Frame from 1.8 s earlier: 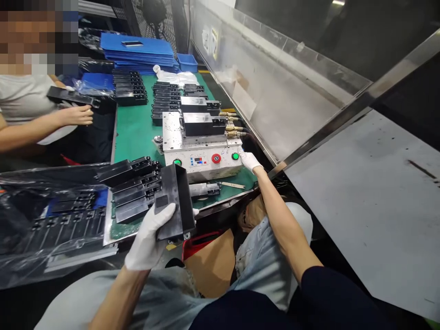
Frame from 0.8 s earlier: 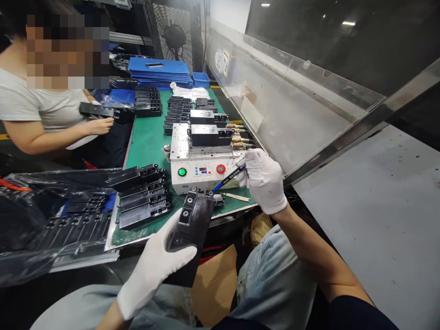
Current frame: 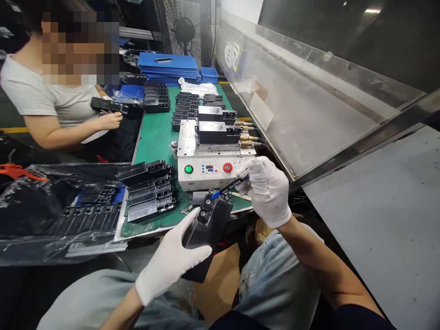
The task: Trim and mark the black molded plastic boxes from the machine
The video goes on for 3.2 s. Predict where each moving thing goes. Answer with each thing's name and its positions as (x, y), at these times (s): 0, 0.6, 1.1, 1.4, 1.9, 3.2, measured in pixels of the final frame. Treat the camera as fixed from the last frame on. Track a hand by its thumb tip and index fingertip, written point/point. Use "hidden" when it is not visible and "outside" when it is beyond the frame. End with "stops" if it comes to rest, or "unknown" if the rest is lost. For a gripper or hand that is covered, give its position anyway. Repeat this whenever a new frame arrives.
black molded plastic box: (208, 231) (205, 231) (201, 230) (199, 236) (159, 199) (103, 196)
blue marker pen: (230, 186) (229, 190) (219, 204) (222, 203) (199, 253) (190, 241)
left hand: (208, 244)/(198, 208) (208, 239)/(198, 207) (207, 234)/(199, 205) (210, 233)/(205, 206) (170, 194)/(163, 188) (110, 186)/(123, 181)
right hand: (251, 162)/(243, 174) (245, 174)/(237, 181) (215, 203)/(215, 204) (204, 203)/(209, 206) (187, 251)/(175, 247) (179, 233)/(163, 233)

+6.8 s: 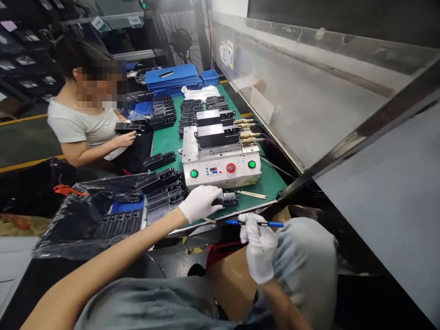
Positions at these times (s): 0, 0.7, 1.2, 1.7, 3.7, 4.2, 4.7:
black molded plastic box: (225, 199) (181, 199) (175, 197) (143, 188) hidden hidden (166, 229)
blue marker pen: (255, 223) (229, 259) (205, 260) (207, 252) (205, 157) (203, 149) (209, 147)
left hand: (217, 205)/(218, 194) (187, 188)/(186, 179) (182, 186)/(181, 180) (141, 180)/(165, 181) unknown
right hand: (251, 217)/(240, 221) (218, 250)/(206, 244) (197, 251)/(185, 243) (197, 244)/(184, 239) (187, 152)/(189, 161) (186, 143)/(186, 152) (191, 144)/(193, 158)

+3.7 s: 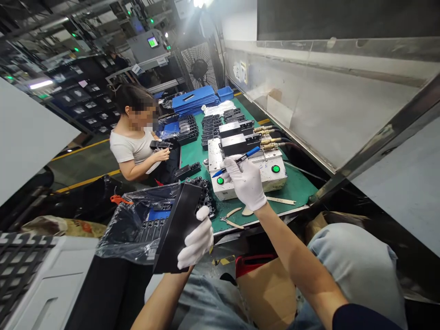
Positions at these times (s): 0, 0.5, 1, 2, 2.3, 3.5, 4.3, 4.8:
black molded plastic box: hidden hidden (206, 226) (207, 223) (203, 227) (199, 230) (178, 144) hidden
blue marker pen: (236, 162) (234, 156) (240, 154) (229, 167) (217, 176) (227, 207) (277, 212) (307, 158)
right hand: (222, 160)/(221, 167) (223, 152)/(220, 159) (227, 152)/(226, 164) (214, 168)/(214, 175) (205, 179)/(207, 184) (210, 205)/(209, 207) (271, 211)/(263, 210) (303, 157)/(298, 160)

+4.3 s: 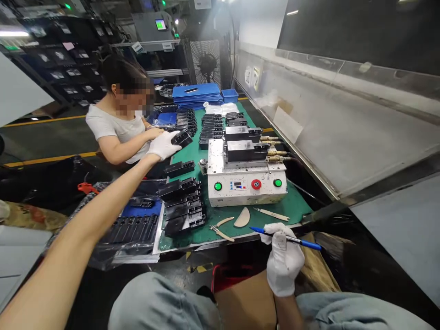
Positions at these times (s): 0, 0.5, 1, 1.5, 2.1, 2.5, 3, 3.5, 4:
blue marker pen: (285, 238) (341, 186) (313, 194) (323, 176) (342, 186) (337, 192) (320, 193) hidden hidden
black molded plastic box: (247, 150) (247, 150) (247, 150) (247, 150) (247, 150) (247, 150) (247, 150) (248, 146) (249, 114)
black molded plastic box: (243, 134) (243, 134) (243, 134) (243, 134) (243, 134) (243, 134) (243, 134) (250, 125) (224, 154)
right hand: (279, 236)/(269, 233) (309, 178)/(303, 180) (289, 189)/(288, 188) (283, 199)/(278, 197) (282, 194)/(278, 192) (284, 195)/(279, 192) (291, 195)/(281, 193) (264, 151)/(266, 138) (250, 123)/(255, 109)

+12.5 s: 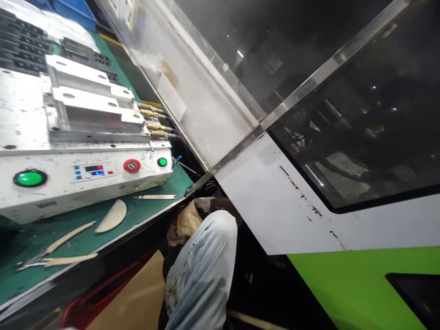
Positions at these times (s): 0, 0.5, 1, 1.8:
black molded plastic box: hidden hidden (40, 322) (84, 51)
black molded plastic box: hidden hidden (132, 279) (177, 201)

